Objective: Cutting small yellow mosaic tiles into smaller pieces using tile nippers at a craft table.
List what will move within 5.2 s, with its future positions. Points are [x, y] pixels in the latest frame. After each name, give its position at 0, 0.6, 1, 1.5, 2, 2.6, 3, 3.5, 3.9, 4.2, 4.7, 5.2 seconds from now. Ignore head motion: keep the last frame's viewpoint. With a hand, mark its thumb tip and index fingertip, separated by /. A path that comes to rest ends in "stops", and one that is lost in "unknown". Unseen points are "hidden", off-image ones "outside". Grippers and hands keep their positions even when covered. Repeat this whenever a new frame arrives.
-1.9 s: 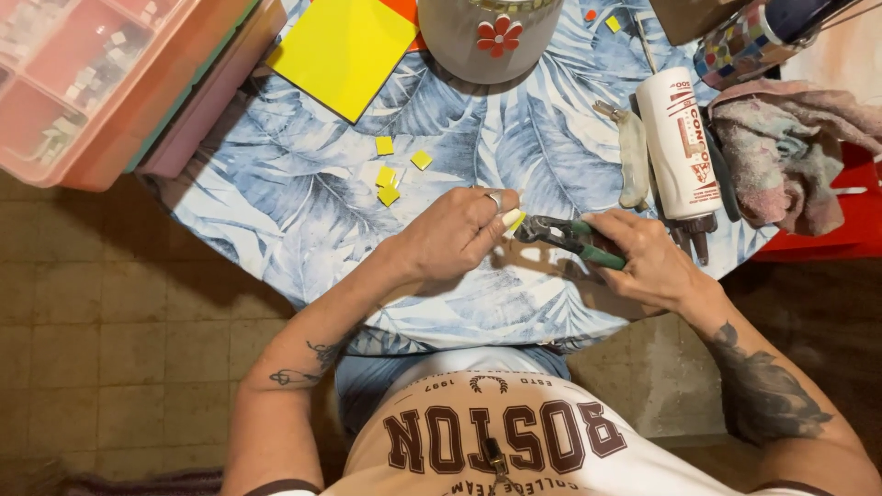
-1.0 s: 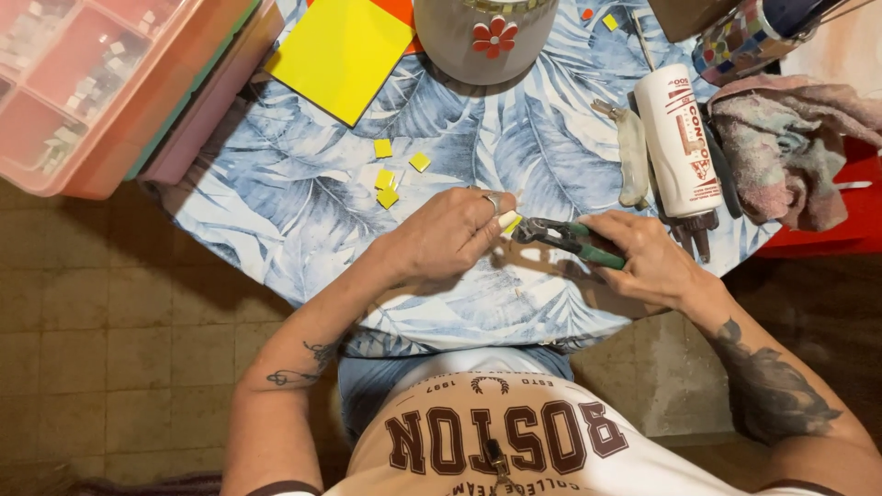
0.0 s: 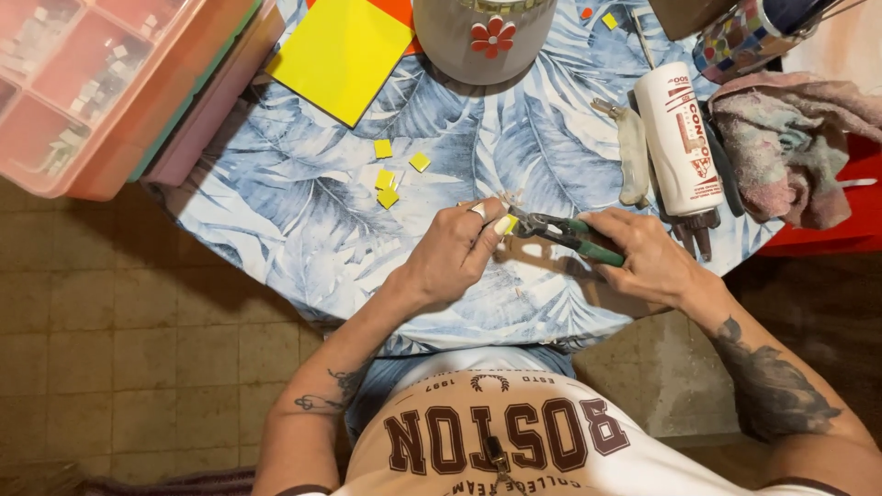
green-handled tile nippers: [562, 231] [560, 232] [560, 234] [562, 235] [560, 235] [559, 236] [559, 235] [561, 239] [602, 228] [581, 225] [577, 219] [584, 203]
small yellow mosaic tile: [507, 225] [503, 225] [504, 227] [508, 227] [505, 222] [505, 223] [503, 229] [504, 233] [522, 242] [519, 246] [511, 243] [511, 242]
left hand: [495, 222]/[504, 238] [488, 221]/[501, 238] [489, 224]/[500, 243] [493, 221]/[506, 240] [493, 216]/[501, 239] [496, 215]/[502, 241] [492, 221]/[499, 240] [493, 223]/[501, 244] [513, 236]/[510, 261] [514, 242]/[502, 266] [498, 219]/[502, 260] [511, 211]/[507, 262]
right hand: [592, 261]/[578, 223] [587, 257]/[577, 218] [582, 260]/[574, 226] [585, 255]/[587, 250] [581, 264]/[574, 230] [578, 262]/[572, 229] [587, 264]/[575, 225] [583, 261]/[575, 236] [545, 251]/[556, 239] [522, 252]/[538, 236] [508, 258]/[530, 226] [503, 254]/[530, 214]

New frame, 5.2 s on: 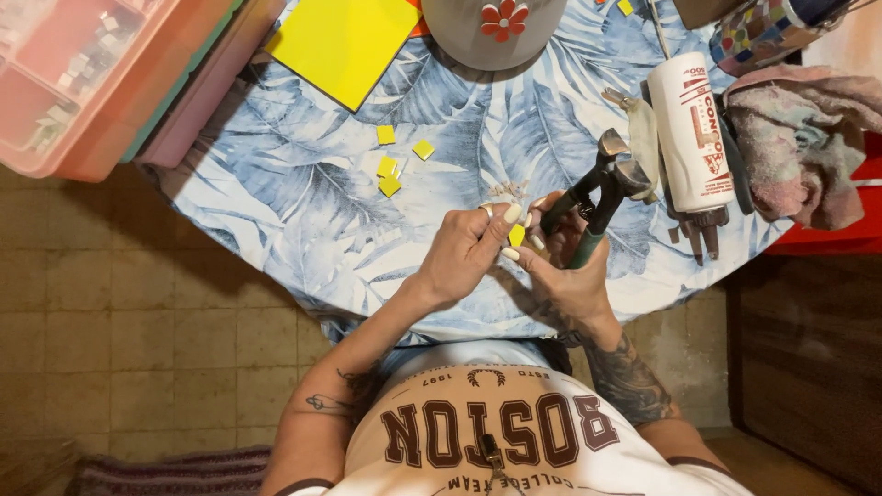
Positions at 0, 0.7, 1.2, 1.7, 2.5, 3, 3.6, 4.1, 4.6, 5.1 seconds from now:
green-handled tile nippers: [594, 197] [592, 194] [569, 225] [561, 229] [561, 233] stops
small yellow mosaic tile: [517, 236] [520, 231] [507, 214] [508, 217] [504, 219] [504, 220] [503, 221] stops
left hand: [519, 204]/[512, 257] [517, 223]/[514, 253] [496, 203]/[494, 233] [499, 206]/[500, 233] [492, 205]/[496, 233] [493, 207]/[496, 232] [495, 209]/[501, 237] [487, 216]/[498, 237] [490, 213]/[514, 217] [492, 218]/[505, 235]
right hand: [508, 248]/[537, 207] [518, 246]/[541, 204] [593, 256]/[585, 215] [587, 260]/[577, 218] [580, 258]/[578, 237] [577, 262]/[571, 229] [572, 264]/[567, 234] [578, 263]/[569, 233] [577, 260]/[573, 228] [580, 262]/[574, 237]

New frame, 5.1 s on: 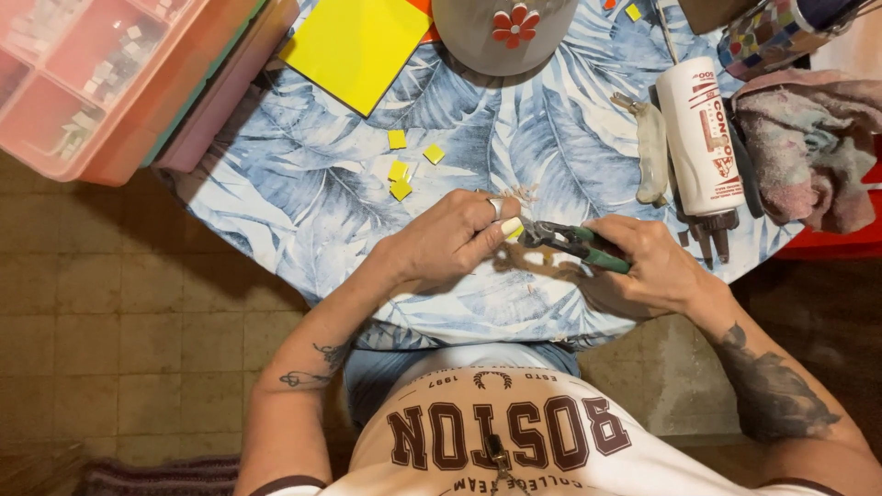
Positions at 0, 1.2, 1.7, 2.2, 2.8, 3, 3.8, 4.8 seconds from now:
green-handled tile nippers: [572, 241] [569, 246] [574, 243] [636, 209] [622, 201] [621, 200] [554, 213] [579, 226]
small yellow mosaic tile: [515, 230] [506, 244] [512, 235] [512, 194] [515, 189] [518, 187] [524, 226] [521, 202]
left hand: [505, 220]/[517, 237] [509, 230]/[484, 253] [519, 223]/[511, 255] [514, 194]/[515, 169] [505, 214]/[524, 168] [503, 215]/[523, 168] [527, 251]/[532, 186] [506, 188]/[506, 222]
right hand: [590, 264]/[584, 239] [588, 263]/[580, 234] [585, 264]/[586, 244] [601, 236]/[583, 225] [590, 231]/[576, 225] [588, 232]/[576, 222] [540, 229]/[543, 194] [594, 263]/[587, 226]

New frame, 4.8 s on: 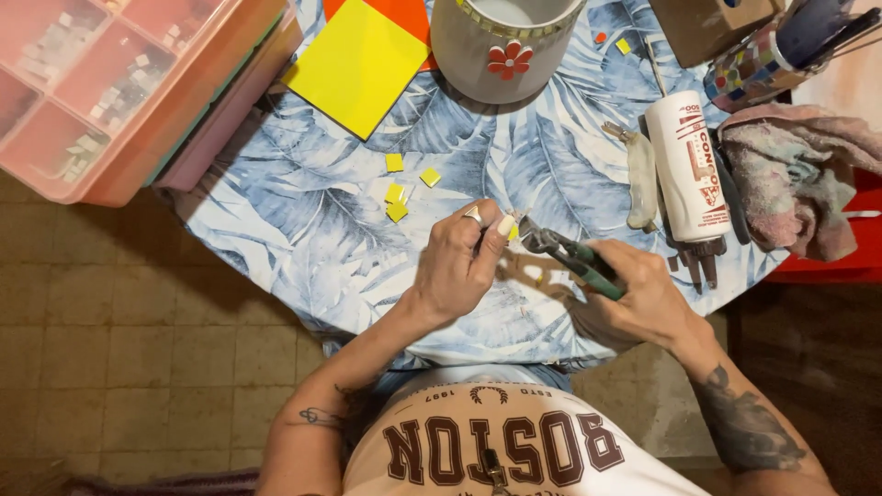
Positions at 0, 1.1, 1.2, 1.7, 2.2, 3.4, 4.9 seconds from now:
small yellow mosaic tile: [511, 231] [512, 238] [513, 239] [513, 244] stops
right hand: [583, 290]/[577, 254] [575, 289]/[568, 259] [583, 284]/[576, 271] [573, 288]/[568, 256] [569, 292]/[570, 268] [577, 289]/[570, 261] [568, 285]/[562, 271]

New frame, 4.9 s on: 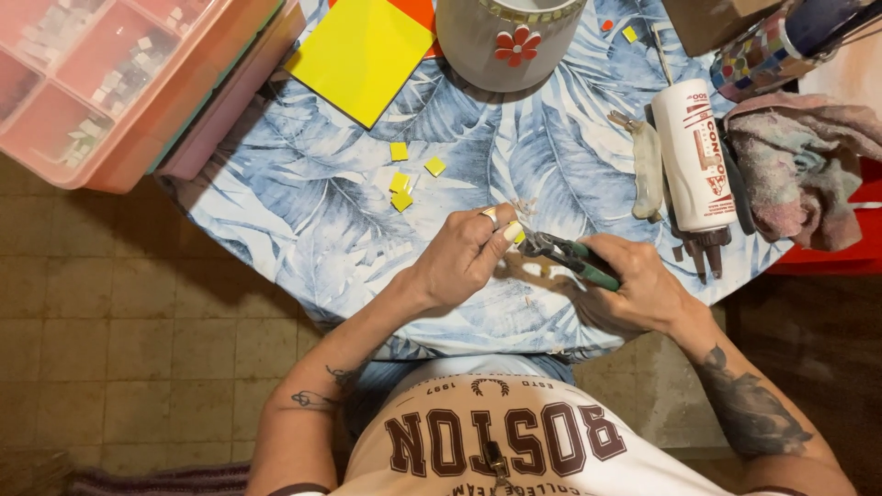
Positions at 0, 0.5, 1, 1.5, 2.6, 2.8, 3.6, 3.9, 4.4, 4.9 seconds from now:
right hand: [575, 273]/[568, 259] [578, 282]/[572, 250] [578, 278]/[573, 253] [580, 281]/[574, 254] [584, 286]/[578, 263] [588, 283]/[576, 257] [583, 285]/[576, 260] [585, 282]/[576, 254] [585, 281]/[574, 257] [585, 289]/[574, 267]

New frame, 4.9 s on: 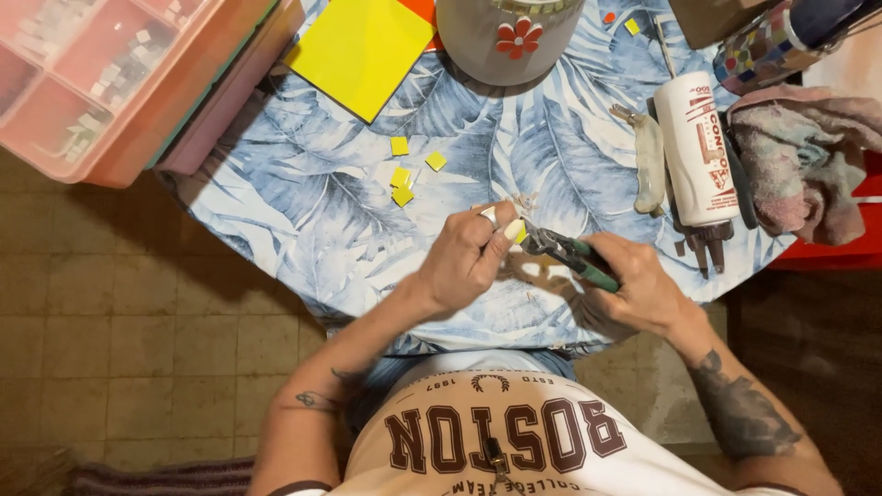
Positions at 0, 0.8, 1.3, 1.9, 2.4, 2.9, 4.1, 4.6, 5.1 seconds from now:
green-handled tile nippers: [568, 254] [566, 255] [566, 254] [586, 242] [614, 221] [605, 223] [569, 242] stops
small yellow mosaic tile: [520, 234] [525, 223] [524, 227] [521, 226] [512, 207] [518, 206] [523, 212] stops
left hand: [506, 227]/[514, 247] [508, 218]/[513, 244] [503, 222]/[506, 248] [511, 220]/[524, 246] [500, 199]/[531, 187] [508, 210]/[534, 188] [518, 208]/[521, 196] stops
right hand: [587, 284]/[576, 262] [574, 274]/[572, 257] [573, 277]/[570, 256] [584, 278]/[583, 261] [589, 251]/[581, 238] [582, 255]/[577, 242] [585, 274]/[579, 240] [580, 274]/[576, 241] [582, 274]/[574, 248]

